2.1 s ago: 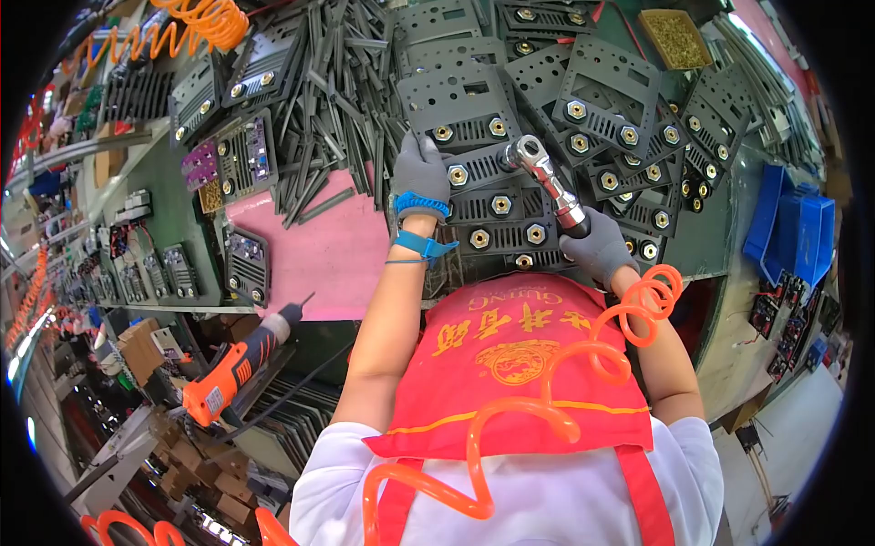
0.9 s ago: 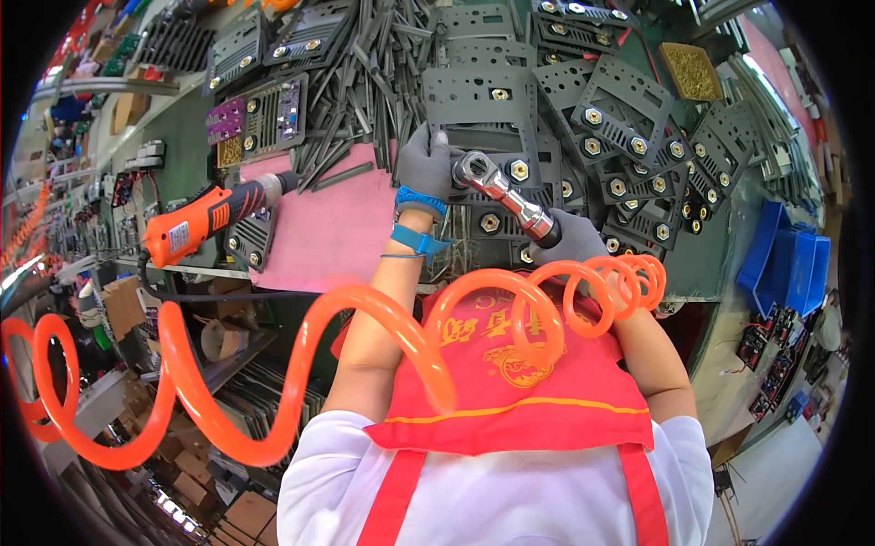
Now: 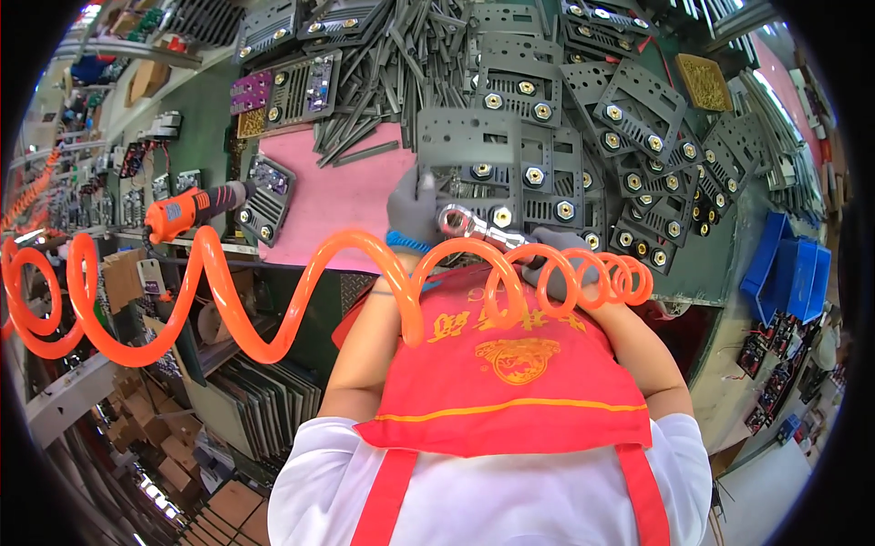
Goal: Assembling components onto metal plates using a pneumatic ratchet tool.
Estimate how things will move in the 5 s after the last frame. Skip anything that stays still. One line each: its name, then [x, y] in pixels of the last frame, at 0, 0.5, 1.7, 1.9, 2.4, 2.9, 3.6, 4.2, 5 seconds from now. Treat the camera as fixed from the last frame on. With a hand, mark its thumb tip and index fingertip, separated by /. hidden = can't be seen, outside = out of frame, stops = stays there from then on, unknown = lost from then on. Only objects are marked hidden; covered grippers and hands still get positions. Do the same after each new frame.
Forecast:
chrome and red pneumatic ratchet: [489, 232] [570, 139] [567, 167] [564, 166] [530, 161] [531, 177] [483, 205] [562, 196] [561, 210]
gray slotted metal plate with two nuts: [468, 167] [425, 223] [424, 230] [424, 230] [424, 230] [424, 230] [424, 230] [424, 230] hidden
gray slotted metal plate with two nuts: [520, 79] [520, 79] [517, 91] [513, 94] [500, 100] [491, 92] [449, 141] [423, 218] [411, 216]
gray slotted metal plate with two nuts: [517, 156] [517, 156] [517, 156] [517, 156] [517, 156] [517, 156] [517, 156] [517, 156] [488, 148]
left hand: [429, 175]/[435, 169] [387, 220]/[380, 215] [475, 102]/[472, 105] [472, 103]/[466, 108] [470, 112]/[477, 133] [461, 111]/[470, 129] [434, 176]/[429, 170] [387, 213]/[374, 220] [465, 148]/[468, 159]
right hand: [533, 270]/[537, 255] [577, 188]/[587, 184] [579, 208]/[588, 207] [579, 209]/[589, 207] [550, 206]/[555, 201] [547, 226]/[556, 216] [552, 248]/[560, 226] [580, 247]/[588, 237] [570, 256]/[579, 245]

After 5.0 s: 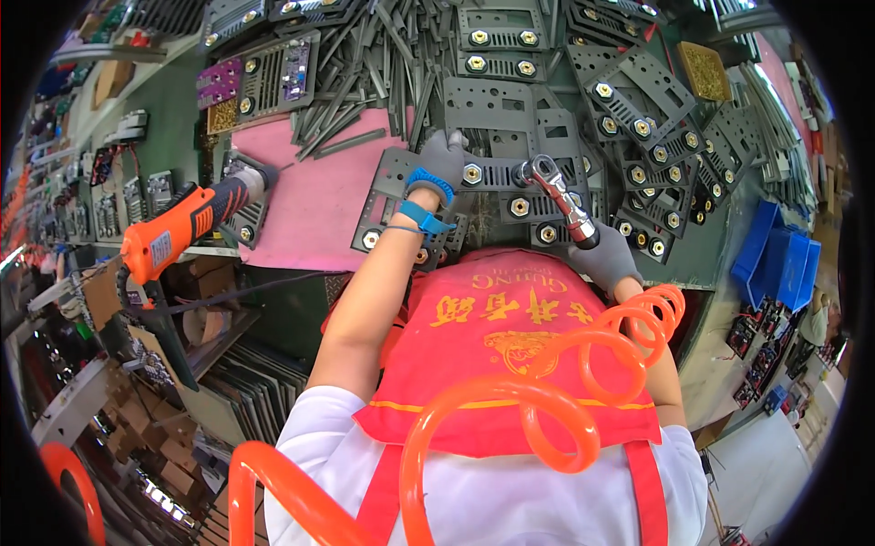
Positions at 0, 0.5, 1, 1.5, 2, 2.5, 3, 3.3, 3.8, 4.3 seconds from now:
chrome and red pneumatic ratchet: [562, 199] [559, 199] [556, 188] [553, 176] [566, 203] [526, 187] [585, 216] [589, 232] [590, 239] [587, 225]
gray slotted metal plate with two nuts: [489, 136] [488, 137] [511, 113] [518, 120] [495, 110] [484, 123] [405, 180] [421, 148] stops
left hand: [458, 132]/[461, 143] [455, 134]/[456, 149] [481, 129]/[478, 136] [477, 128]/[473, 138] [462, 122]/[464, 132] [452, 134]/[452, 144] [373, 179]/[368, 181] [475, 165]/[455, 163] [499, 161]/[496, 176] [492, 150]/[492, 167]
right hand: [572, 248]/[580, 235] [567, 249]/[577, 241] [553, 235]/[556, 224] [554, 229]/[561, 218] [561, 208]/[572, 192] [572, 275]/[582, 252] [593, 269]/[602, 254] [602, 275]/[612, 267] [593, 279]/[600, 267] [593, 270]/[598, 260]

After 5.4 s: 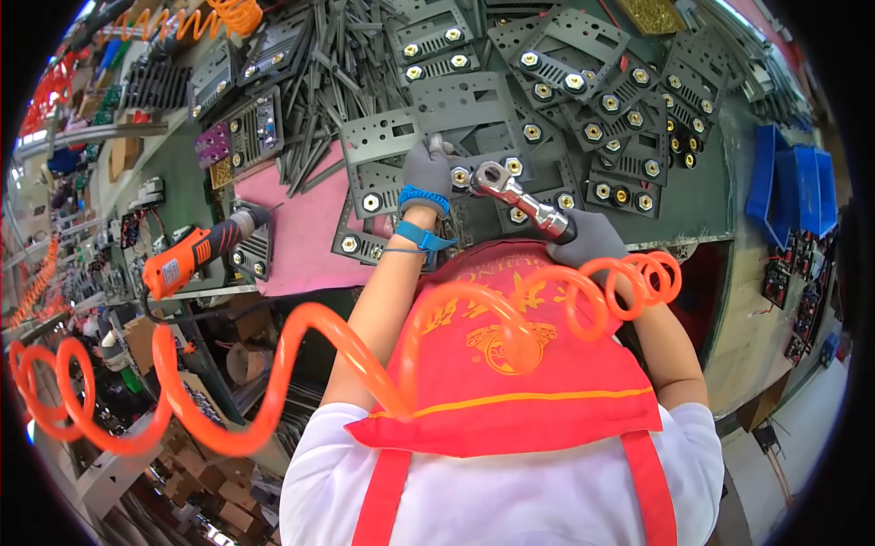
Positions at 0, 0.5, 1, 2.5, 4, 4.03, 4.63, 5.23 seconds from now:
chrome and red pneumatic ratchet: [525, 202] [507, 198] [504, 189] [570, 162] [520, 184] [520, 184] [513, 195] [593, 224]
gray slotted metal plate with two nuts: [468, 134] [466, 135] [450, 117] [367, 189] stops
gray slotted metal plate with two nuts: [492, 109] [492, 109] [492, 109] [484, 119] [466, 130] [465, 130] [458, 138] [372, 156]
left hand: [432, 134]/[441, 150] [434, 139]/[447, 154] [420, 136]/[435, 146] [456, 142]/[450, 153] [437, 138]/[436, 145] [437, 138]/[436, 144] [430, 140]/[431, 153] [341, 159]/[334, 158]
right hand: [553, 249]/[561, 233] [542, 237]/[543, 218] [534, 233]/[535, 214] [590, 199]/[596, 194] [547, 230]/[549, 215] [546, 231]/[548, 216] [542, 235]/[548, 222] [606, 268]/[615, 257]

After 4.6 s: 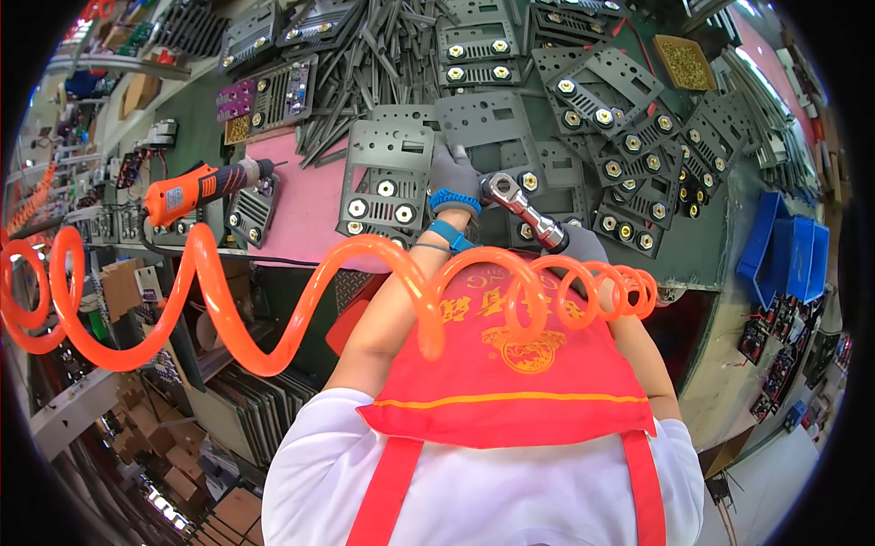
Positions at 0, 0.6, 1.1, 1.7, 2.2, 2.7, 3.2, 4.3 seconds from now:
chrome and red pneumatic ratchet: [525, 210] [595, 252] [596, 251] [596, 250] [592, 253] [554, 244] [534, 225] [528, 233]
gray slotted metal plate with two nuts: [488, 145] [399, 144] [450, 145] stops
gray slotted metal plate with two nuts: [547, 194] [547, 194] [542, 191] [541, 194] [537, 196] [531, 194] [500, 171] [430, 146]
left hand: [456, 142]/[453, 154] [365, 141]/[357, 139] [509, 190]/[496, 183] [507, 192]/[505, 191] [504, 193]/[505, 192] [499, 189]/[500, 192] [467, 171]/[466, 170] [391, 153]/[387, 146]
right hand: [546, 254]/[553, 243] [600, 295]/[609, 287] [606, 291]/[611, 286] [603, 292]/[611, 287] [607, 292]/[614, 285] [573, 290]/[576, 276] [550, 276]/[561, 263] [552, 275]/[564, 252]

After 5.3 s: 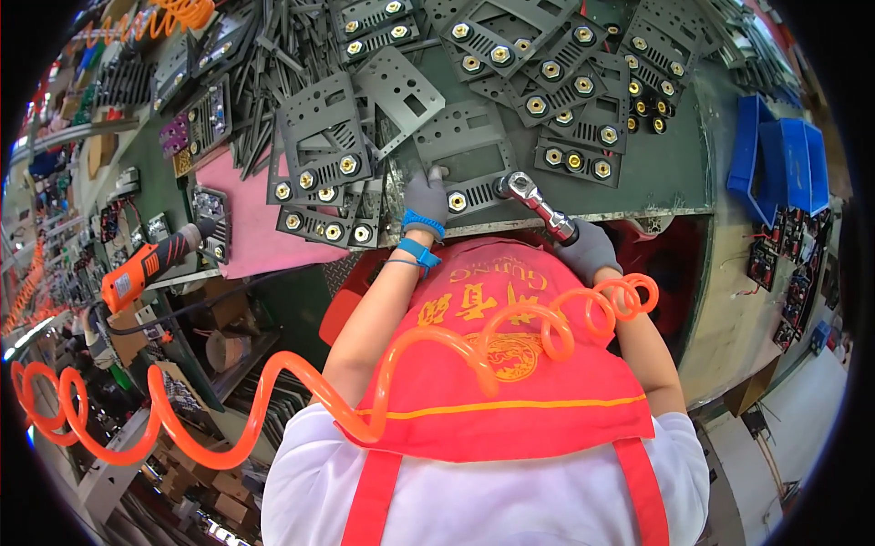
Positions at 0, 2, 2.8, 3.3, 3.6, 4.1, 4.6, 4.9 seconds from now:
chrome and red pneumatic ratchet: [540, 207] [492, 200] [470, 204] [559, 148] [557, 160] [571, 164] [559, 189] [550, 197]
gray slotted metal plate with two nuts: [465, 157] [454, 178] [429, 174] [312, 114] [369, 44] stops
gray slotted metal plate with two nuts: [506, 27] [506, 27] [506, 27] [506, 27] [506, 27] [515, 60] [456, 104] [433, 166]
gray slotted metal plate with two nuts: hidden hidden hidden [472, 32] [472, 32] [471, 51] [415, 120] [409, 112]
left hand: [438, 166]/[438, 173] [426, 181]/[443, 186] [398, 190]/[414, 197] [285, 139]/[292, 137] [388, 42]/[381, 33] [462, 55]/[419, 57] [410, 149]/[373, 144] [444, 117]/[418, 101]
right hand: [557, 245]/[564, 234] [559, 187]/[546, 177] [518, 238]/[521, 210] [563, 202]/[572, 191] [562, 206]/[573, 200] [570, 210]/[579, 200] [568, 234]/[578, 223] [557, 245]/[564, 235]

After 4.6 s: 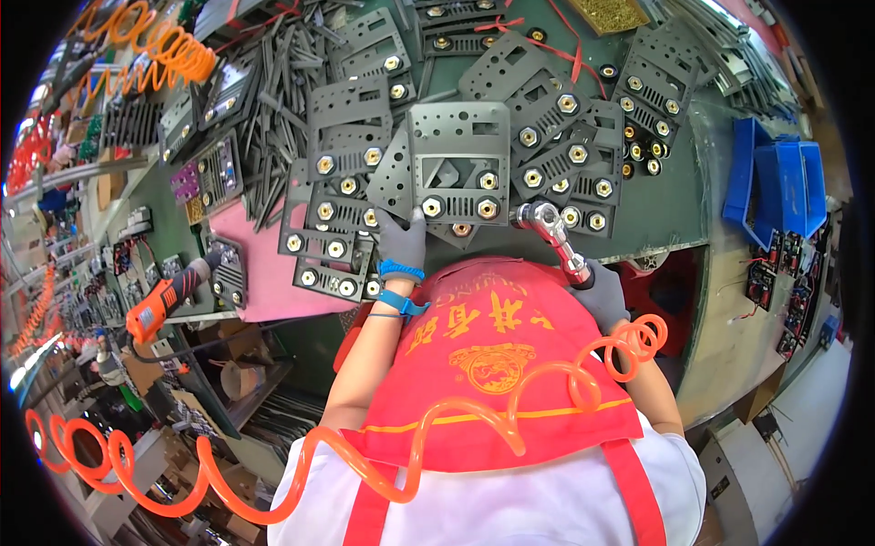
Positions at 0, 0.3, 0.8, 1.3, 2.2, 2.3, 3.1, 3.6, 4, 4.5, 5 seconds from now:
chrome and red pneumatic ratchet: [558, 242] [550, 249] [552, 271] [525, 213] [529, 207] [528, 206] [473, 209] [462, 192] [447, 151] [524, 227] [522, 235]
gray slotted metal plate with two nuts: [459, 161] [437, 226] [437, 226] [437, 226] [437, 226] [437, 226] [437, 226] [437, 226] [437, 226] [437, 226] [425, 232]
gray slotted metal plate with two nuts: [421, 177] [414, 176] [457, 176] [442, 158] [441, 163] [439, 163] [414, 145] [396, 122] [380, 76] [381, 56] hidden
left hand: [417, 209]/[382, 201] [449, 182]/[423, 165] [430, 186]/[414, 186] [421, 168]/[416, 175] [422, 169]/[418, 181] [419, 166]/[416, 178] [390, 153]/[391, 163] [375, 139]/[377, 145] [352, 94]/[357, 105] [431, 260]/[425, 297] [416, 250]/[433, 256]
right hand: [566, 286]/[576, 272] [556, 295]/[563, 283] [545, 312]/[558, 300] [522, 261]/[531, 257] [530, 255]/[538, 252] [531, 256]/[540, 253] [488, 258]/[496, 245] [476, 236]/[492, 227] [476, 198]/[490, 186] [538, 271]/[550, 258] [540, 276]/[550, 262]

